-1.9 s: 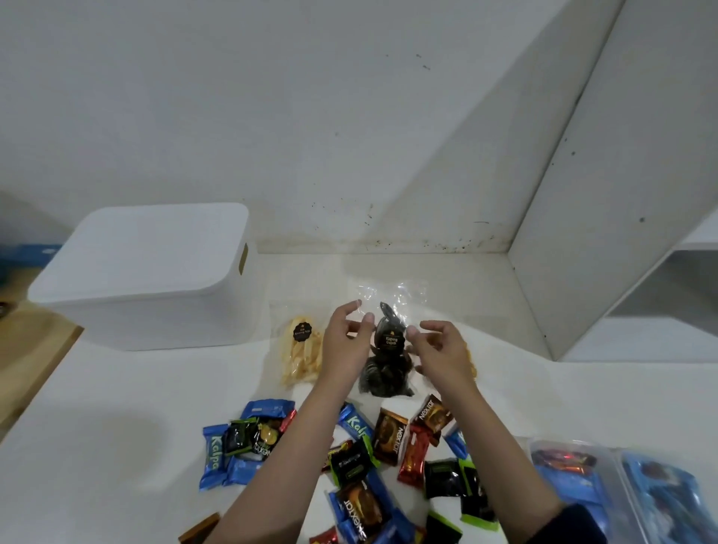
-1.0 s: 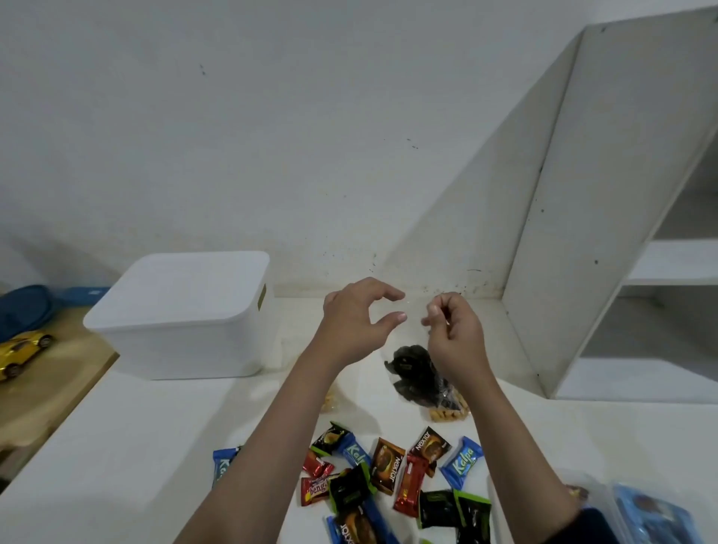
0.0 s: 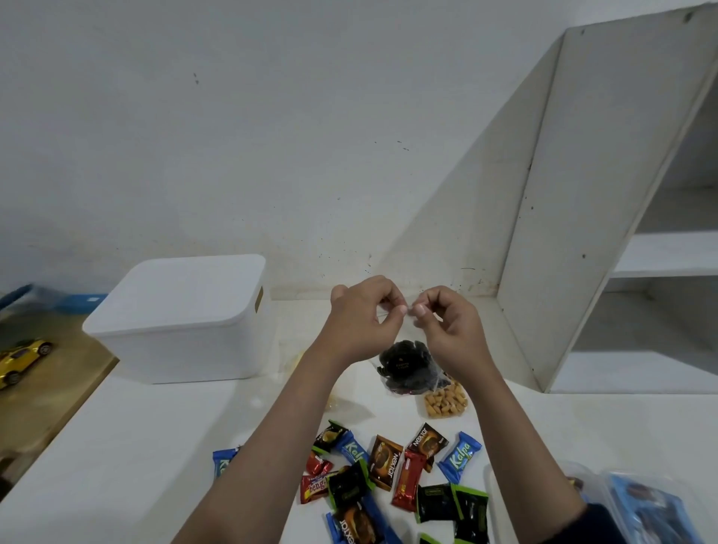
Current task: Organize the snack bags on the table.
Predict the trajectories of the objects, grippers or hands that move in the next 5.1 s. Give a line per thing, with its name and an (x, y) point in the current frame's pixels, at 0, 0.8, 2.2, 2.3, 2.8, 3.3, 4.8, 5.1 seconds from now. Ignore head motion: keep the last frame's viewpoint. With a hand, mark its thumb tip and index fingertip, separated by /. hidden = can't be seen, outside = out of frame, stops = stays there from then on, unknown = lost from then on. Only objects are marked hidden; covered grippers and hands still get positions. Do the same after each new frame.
clear bag of dark cookies: (407, 363) (393, 362) (373, 377) (388, 378) (356, 378) (387, 362) (364, 367) (361, 381)
left hand: (405, 305)/(403, 310) (383, 307)/(382, 310) (367, 324)/(374, 327) (378, 322)/(380, 319) (351, 334)/(373, 313) (357, 316)/(354, 318) (372, 313)/(369, 314) (361, 317)/(356, 323)
right hand: (415, 306)/(414, 309) (406, 305)/(406, 307) (381, 325)/(376, 330) (385, 322)/(386, 328) (381, 330)/(369, 326) (402, 320)/(394, 320) (382, 318)/(377, 320) (375, 321)/(383, 323)

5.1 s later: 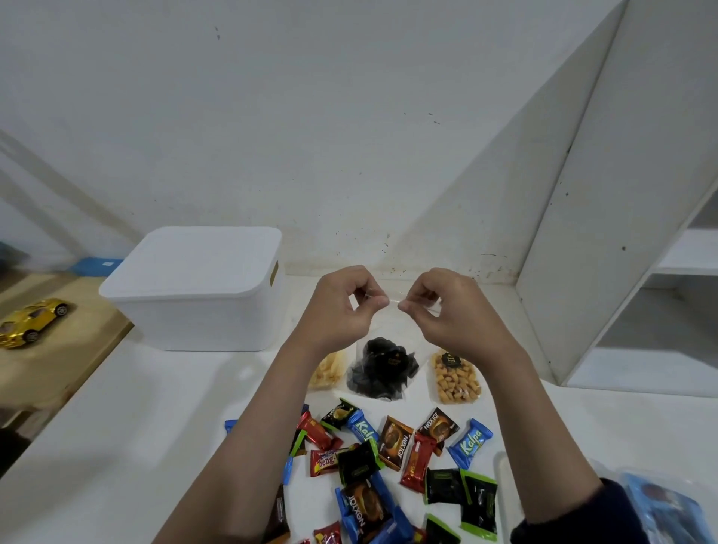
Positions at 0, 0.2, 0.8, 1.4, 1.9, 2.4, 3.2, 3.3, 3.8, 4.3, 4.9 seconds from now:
clear bag of dark cookies: (383, 363) (380, 357) (381, 358) (357, 358) (397, 364) (375, 374) (382, 365) (379, 367) (383, 363) (383, 358) (380, 364)
clear bag of golden snack bites: (455, 377) (455, 377) (455, 377) (455, 377) (455, 377) (455, 377) (455, 377) (455, 377) (455, 377) (441, 369) (451, 365)
left hand: (385, 298)/(380, 304) (386, 298)/(384, 303) (388, 292)/(386, 297) (373, 303)/(376, 302) (391, 316)/(379, 333) (387, 341)/(386, 335) (376, 373)/(372, 345) (373, 361)/(367, 350) (381, 352)/(358, 349) (398, 349)/(387, 325) (440, 352)/(423, 341)
right hand: (399, 303)/(408, 306) (403, 306)/(409, 310) (411, 300)/(412, 301) (399, 319)/(398, 304) (388, 342)/(391, 347) (388, 344)/(400, 348) (407, 304)/(408, 314) (429, 285)/(414, 302) (395, 359)/(403, 350) (440, 351)/(442, 345) (470, 343)/(471, 345)

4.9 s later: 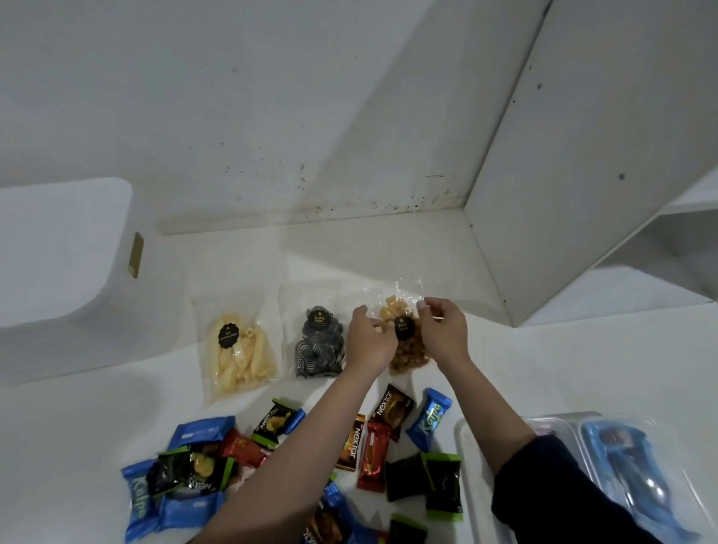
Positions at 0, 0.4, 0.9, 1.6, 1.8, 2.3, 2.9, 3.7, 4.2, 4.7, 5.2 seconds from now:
clear bag of golden snack bites: (403, 333) (398, 344) (425, 439) (466, 527) (469, 532) outside (400, 535) (390, 493) (374, 523) (388, 508) (354, 524)
left hand: (389, 319)/(367, 304) (363, 296)/(369, 303) (393, 302)/(394, 272) (393, 301)/(407, 321) (405, 310)/(410, 328) (384, 316)/(391, 333) (392, 328)/(383, 340) (372, 324)/(360, 334) (354, 334)/(349, 346) (360, 320)/(343, 337) (342, 330)/(329, 343)
right hand: (421, 301)/(423, 300) (424, 298)/(426, 303) (415, 299)/(415, 297) (419, 298)/(420, 307) (423, 293)/(420, 305) (405, 290)/(409, 313) (391, 295)/(388, 313) (383, 283)/(379, 307) (369, 303)/(371, 317) (373, 296)/(370, 319) (360, 323)/(367, 331)

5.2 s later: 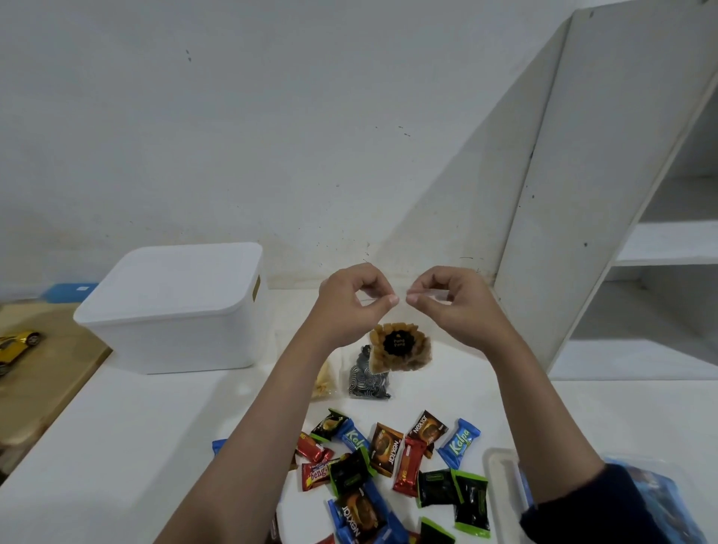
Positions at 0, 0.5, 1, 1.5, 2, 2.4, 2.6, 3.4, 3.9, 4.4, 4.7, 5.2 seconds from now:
clear bag of golden snack bites: (399, 345) (403, 348) (384, 343) (399, 352) (377, 349) (403, 351) (398, 365) (381, 366) (391, 367) (402, 360) (421, 365) (431, 374)
left hand: (396, 296)/(389, 301) (398, 299)/(393, 300) (384, 298)/(379, 302) (392, 309)/(387, 304) (370, 295)/(374, 302) (396, 307)/(389, 325) (393, 326)/(391, 330) (389, 337)/(388, 329) (386, 332)/(357, 313) (398, 356)/(393, 354) (421, 359)/(411, 358) (431, 376)/(428, 372)
right hand: (405, 294)/(409, 296) (406, 299)/(403, 301) (404, 300)/(402, 301) (397, 303)/(396, 306) (402, 306)/(396, 311) (394, 330)/(400, 333) (392, 343)/(401, 344) (401, 338)/(402, 340) (402, 325)/(402, 327) (454, 313)/(439, 325) (437, 363)/(446, 353) (447, 382)/(449, 370)

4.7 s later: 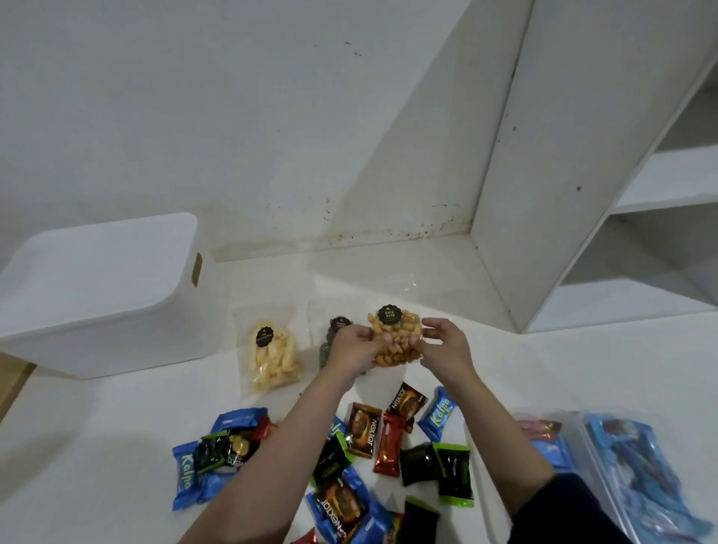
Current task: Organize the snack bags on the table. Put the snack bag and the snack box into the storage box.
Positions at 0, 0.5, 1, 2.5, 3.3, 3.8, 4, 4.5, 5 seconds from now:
white storage box lid: (90, 276) (90, 276) (90, 276) (142, 266) (118, 254) (110, 376) (117, 437) (109, 501) (119, 491)
left hand: (393, 335)/(383, 334) (406, 347)/(403, 341) (381, 336)/(363, 326) outside outside outside outside outside outside
right hand: (412, 337)/(421, 324) (423, 349)/(425, 335) (405, 336)/(404, 323) (170, 280)/(175, 282) (137, 305)/(131, 296) (77, 474)/(69, 458) outside/(106, 525) outside outside

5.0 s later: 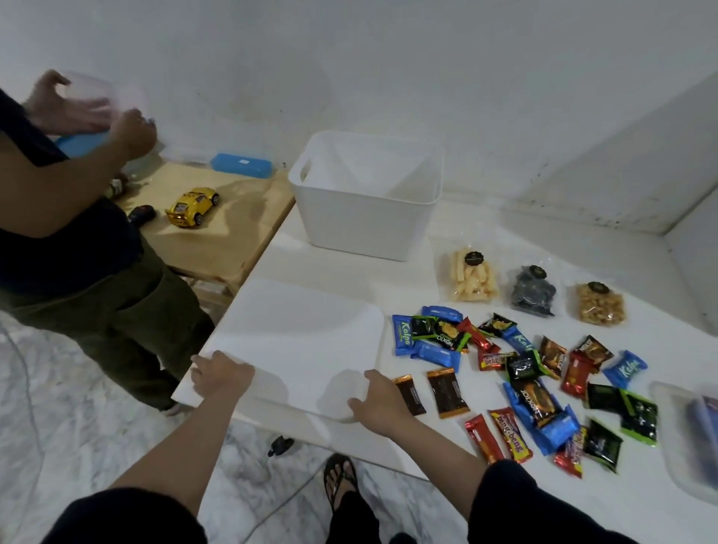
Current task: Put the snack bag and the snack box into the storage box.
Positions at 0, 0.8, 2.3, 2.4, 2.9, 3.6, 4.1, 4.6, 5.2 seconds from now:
clear bag of dark cookies: (533, 289) (533, 289) (533, 308) (535, 309) (553, 167) (449, 171) (452, 170) (416, 179) (379, 187)
clear bag of golden snack bites: (599, 303) (599, 303) (525, 283) (530, 284) (540, 184) (475, 164) (477, 164) (429, 138) (371, 177)
clear bag of pale yellow sticks: (472, 274) (472, 274) (493, 257) (496, 251) (480, 94) (412, 141) (414, 126) (394, 76) (394, 76)
white storage box lid: (294, 344) (266, 336) (266, 336) (266, 336) (266, 336) hidden hidden hidden hidden
left hand: (244, 369)/(218, 362) (451, 283)/(424, 279) (477, 271)/(455, 265) (478, 270)/(460, 260) (456, 148)/(451, 124) (390, 190)/(399, 183) (408, 184)/(409, 189) (398, 140)/(397, 159) (369, 148)/(371, 163)
right hand: (350, 395)/(364, 377) (539, 323)/(551, 316) (525, 282)/(537, 285) (529, 284)/(541, 286) (544, 184)/(580, 167) (480, 165)/(509, 146) (482, 165)/(512, 145) (435, 140)/(463, 117) (371, 177)/(393, 159)

